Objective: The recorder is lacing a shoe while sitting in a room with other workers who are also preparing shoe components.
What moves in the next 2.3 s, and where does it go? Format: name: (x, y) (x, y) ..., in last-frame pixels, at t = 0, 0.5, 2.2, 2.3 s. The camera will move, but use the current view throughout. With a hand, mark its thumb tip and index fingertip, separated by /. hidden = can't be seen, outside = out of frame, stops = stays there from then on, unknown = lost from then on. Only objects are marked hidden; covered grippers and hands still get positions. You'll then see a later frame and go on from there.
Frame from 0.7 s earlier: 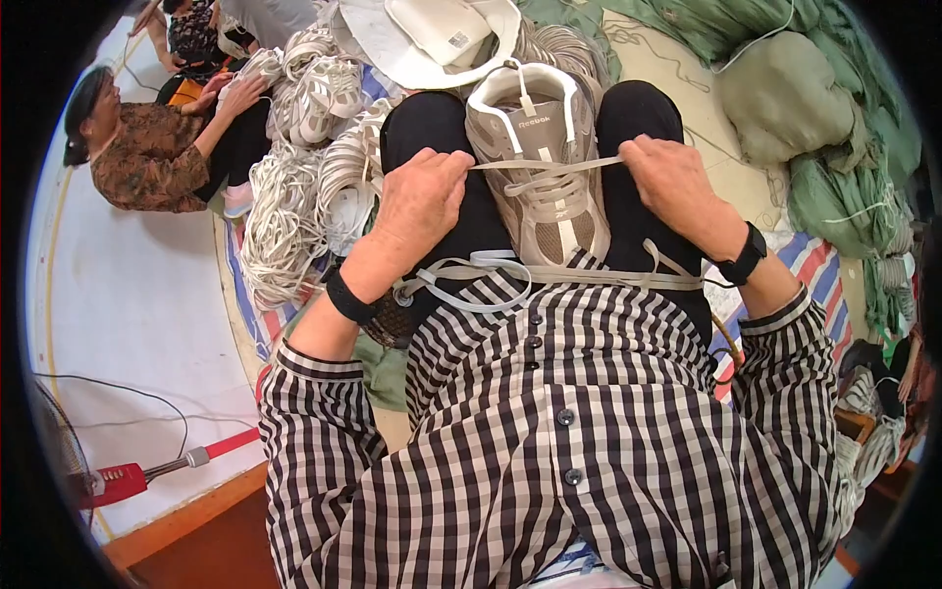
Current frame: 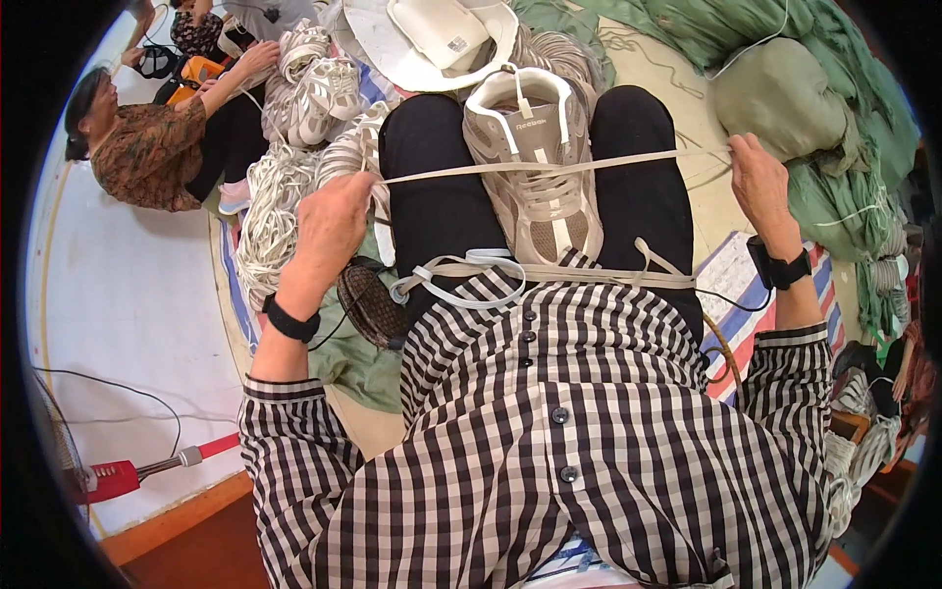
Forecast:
left hand: (364, 193)/(372, 180) (260, 221)/(259, 211) (447, 190)/(453, 173) (447, 195)/(453, 177)
right hand: (737, 152)/(735, 149) (815, 205)/(809, 215) (731, 141)/(728, 135) (737, 145)/(735, 139)

